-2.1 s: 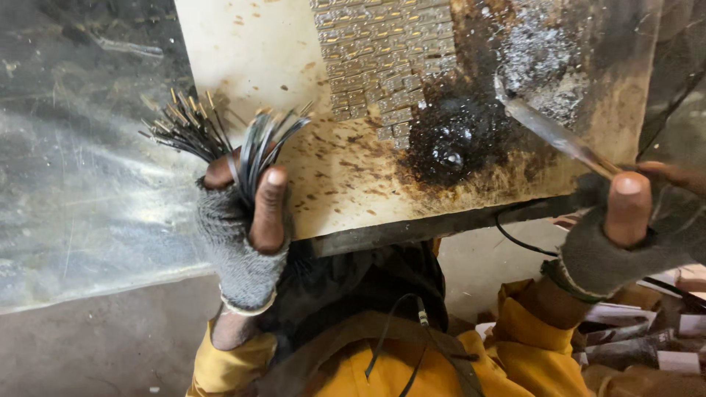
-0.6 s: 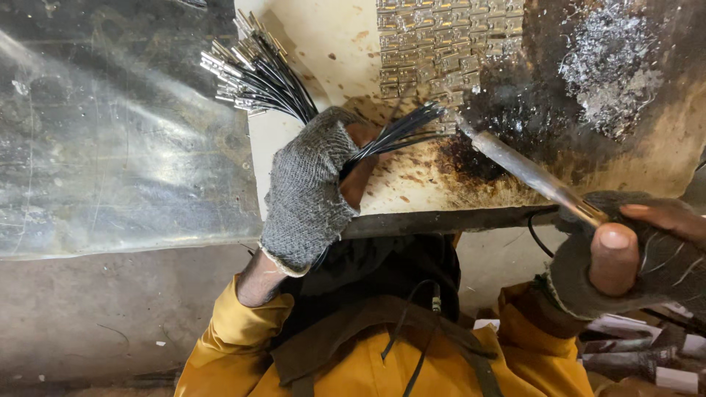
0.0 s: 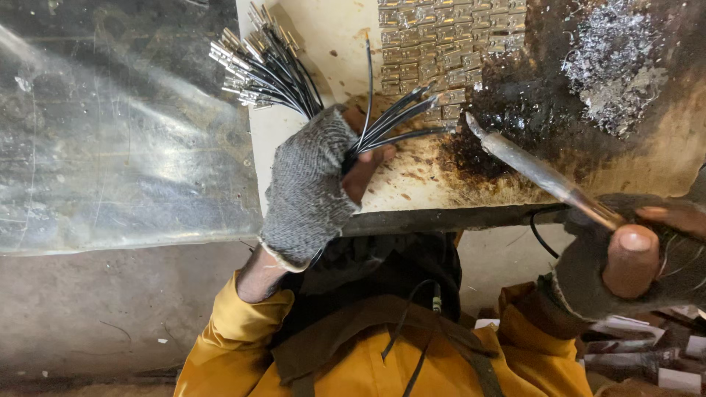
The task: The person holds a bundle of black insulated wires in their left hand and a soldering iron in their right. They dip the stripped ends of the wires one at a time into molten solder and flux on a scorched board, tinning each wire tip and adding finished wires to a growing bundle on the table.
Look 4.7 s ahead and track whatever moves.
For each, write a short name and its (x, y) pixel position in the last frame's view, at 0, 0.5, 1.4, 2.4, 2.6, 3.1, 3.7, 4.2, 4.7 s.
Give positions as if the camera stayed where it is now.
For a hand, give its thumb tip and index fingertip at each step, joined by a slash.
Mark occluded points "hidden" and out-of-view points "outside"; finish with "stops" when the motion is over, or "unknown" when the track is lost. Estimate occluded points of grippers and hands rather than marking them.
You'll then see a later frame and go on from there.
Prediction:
bundle of black wires: (331, 135) (333, 135) (263, 142) (333, 140) (333, 139) (333, 136) (330, 135) (269, 145) (248, 135)
soldering iron: (568, 193) (549, 196) (642, 179) (560, 197) (555, 195) (552, 196) (606, 187) (632, 183) (615, 176)
left hand: (389, 150)/(369, 146) (383, 147)/(375, 139) (313, 153)/(303, 159) (393, 146)/(369, 136) (392, 143)/(374, 125) (396, 141)/(378, 109) (393, 144)/(373, 125) (320, 158)/(310, 148) (297, 133)/(276, 110)
right hand: (620, 253)/(626, 214) (615, 248)/(622, 210) (680, 227)/(658, 204) (602, 249)/(627, 223) (599, 242)/(627, 220) (616, 243)/(633, 223) (674, 216)/(675, 217) (657, 224)/(654, 220) (668, 222)/(666, 216)

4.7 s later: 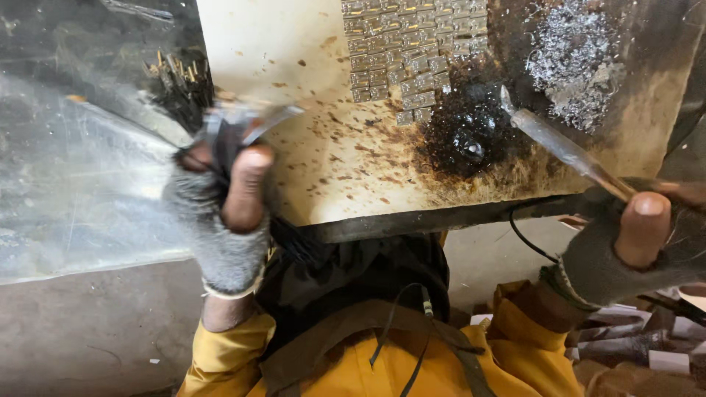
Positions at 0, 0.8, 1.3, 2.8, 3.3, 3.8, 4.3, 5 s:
bundle of black wires: (218, 149) (280, 148) (291, 142) (292, 141) (212, 157) (268, 153) (292, 145) (323, 137)
soldering iron: (590, 168) (585, 162) (540, 184) (544, 176) (517, 174) (545, 186) (534, 194) (553, 178)
left hand: (268, 144)/(247, 122) (354, 147)/(327, 129) (360, 141)/(334, 130) (354, 136)/(327, 121) (254, 145)/(217, 115) (333, 154)/(306, 142) (352, 151)/(317, 104) (398, 136)/(369, 112)
right hand: (642, 210)/(641, 204) (613, 208)/(621, 197) (589, 217)/(601, 202) (559, 225)/(580, 208) (569, 203)/(585, 192) (578, 223)/(589, 209) (578, 225)/(586, 209) (585, 220)/(592, 200)

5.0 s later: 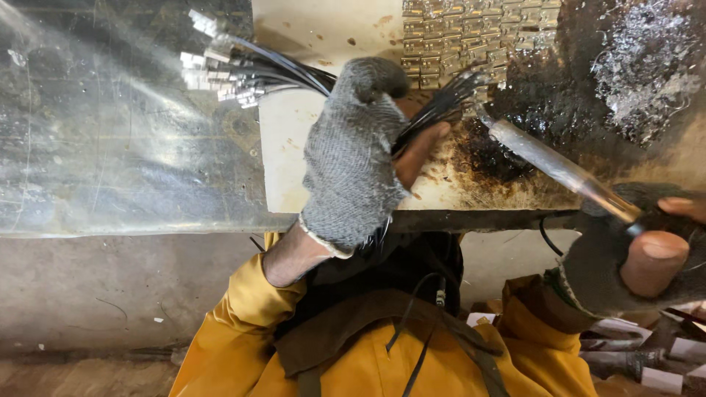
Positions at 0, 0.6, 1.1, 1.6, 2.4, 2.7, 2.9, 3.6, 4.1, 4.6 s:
bundle of black wires: (364, 121) (368, 117) (375, 112) (284, 122) (308, 120) (329, 119) (338, 119) (346, 118) stops
soldering iron: (585, 185) (555, 187) (636, 180) (584, 184) (579, 168) (574, 176) (574, 184) (570, 164) (587, 157) (576, 153)
left hand: (444, 128)/(415, 99) (447, 118)/(416, 99) (451, 117)/(417, 108) (298, 131)/(277, 99) (372, 116)/(356, 98) (397, 117)/(380, 104) (419, 115)/(395, 98) (421, 112)/(395, 106) (414, 112)/(393, 109) (414, 108)/(396, 102)
right hand: (612, 232)/(622, 212) (608, 243)/(617, 218) (664, 227)/(620, 219) (619, 237)/(643, 217) (623, 212)/(642, 205) (621, 225)/(646, 207) (622, 216)/(647, 202) (625, 208)/(633, 201) (626, 211)/(636, 201) (620, 199)/(630, 186)

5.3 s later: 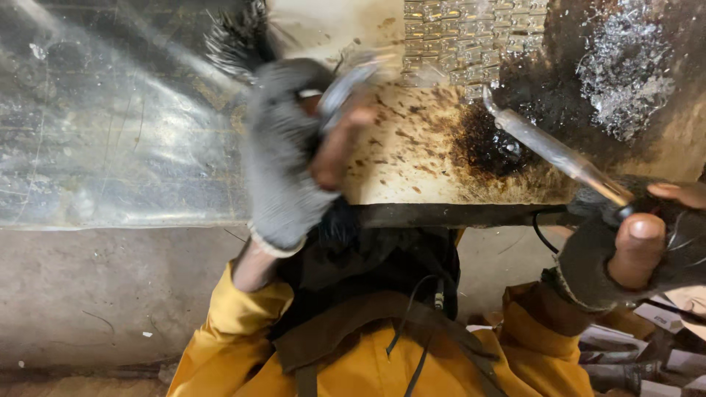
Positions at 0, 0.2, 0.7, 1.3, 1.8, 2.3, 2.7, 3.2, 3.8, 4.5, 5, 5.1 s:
bundle of black wires: (303, 116) (226, 120) (299, 128) (355, 120) (363, 115) (370, 115) (362, 114) (271, 95) (311, 100) (331, 97) stops
soldering iron: (579, 168) (564, 165) (581, 166) (595, 167) (562, 163) (582, 156) (604, 163) (585, 164) (548, 151) (541, 134) (518, 138) (536, 133)
left hand: (321, 105)/(321, 79) (265, 102)/(227, 65) (359, 139)/(346, 126) (423, 115)/(405, 99) (429, 113)/(412, 101) (431, 128)/(415, 105) (424, 112)/(398, 87) (314, 86)/(280, 41) (379, 102)/(353, 84) (390, 97)/(372, 83) (389, 98)/(366, 80) (385, 96)/(362, 74)
right hand: (635, 209)/(645, 203) (617, 209)/(631, 198) (628, 209)/(639, 191) (646, 213)/(638, 197) (621, 212)/(628, 192) (625, 211)/(623, 201) (656, 221)/(644, 202) (630, 216)/(629, 209) (607, 193)/(610, 181) (607, 162)/(619, 153) (575, 169)/(597, 158) (598, 165)/(614, 155)

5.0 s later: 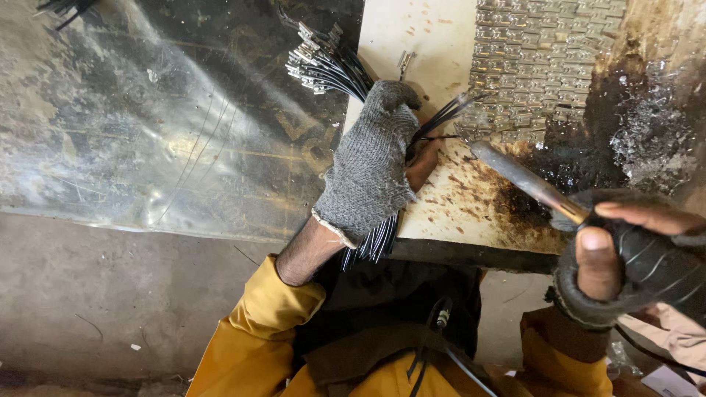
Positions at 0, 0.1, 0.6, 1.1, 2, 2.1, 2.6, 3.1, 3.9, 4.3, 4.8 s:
bundle of black wires: (384, 138) (383, 138) (372, 143) (352, 142) (376, 135) (370, 135) (378, 141) (382, 140) (392, 142) (397, 140) (397, 139)
soldering iron: (546, 194) (562, 190) (615, 219) (605, 222) (592, 217) (589, 218) (592, 215) (598, 212) (571, 201) (562, 198) (574, 196)
left hand: (438, 147)/(418, 129) (435, 145)/(415, 124) (426, 148)/(416, 127) (388, 126)/(378, 90) (417, 125)/(402, 99) (420, 118)/(409, 97) (439, 143)/(419, 123) (440, 144)/(428, 129) (453, 145)/(428, 137) (449, 144)/(426, 133) (447, 146)/(425, 136)
right hand: (600, 228)/(621, 221) (621, 227)/(636, 220) (671, 283)/(665, 273) (646, 272)/(652, 262) (641, 250)/(658, 244) (635, 253)/(653, 247) (634, 245)/(660, 245) (644, 249)/(675, 241) (626, 231)/(640, 216) (623, 231)/(635, 222) (619, 233)/(628, 219)

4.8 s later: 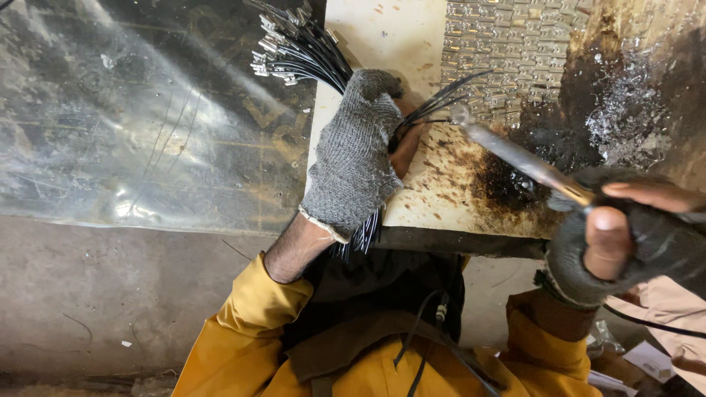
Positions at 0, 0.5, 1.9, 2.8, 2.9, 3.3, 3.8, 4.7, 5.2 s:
bundle of black wires: (372, 125) (357, 127) (346, 113) (361, 108) (361, 108) (324, 104) (336, 106) (354, 114) (353, 118)
soldering iron: (554, 180) (585, 194) (549, 177) (573, 164) (589, 166) (558, 177) (553, 165) (619, 198) (564, 183)
left hand: (422, 131)/(400, 122) (408, 136)/(390, 101) (404, 117)/(374, 103) (412, 110)/(396, 101) (412, 109)/(394, 101) (364, 84)/(349, 58) (397, 96)/(387, 78) (399, 117)/(398, 110) (407, 126)/(396, 108)
right hand: (597, 215)/(606, 201) (621, 243)/(621, 225) (598, 210)/(599, 190) (589, 204)/(612, 185) (596, 205)/(618, 186) (600, 206)/(611, 184) (606, 192)/(621, 178) (668, 227)/(664, 215) (614, 218)/(619, 203)

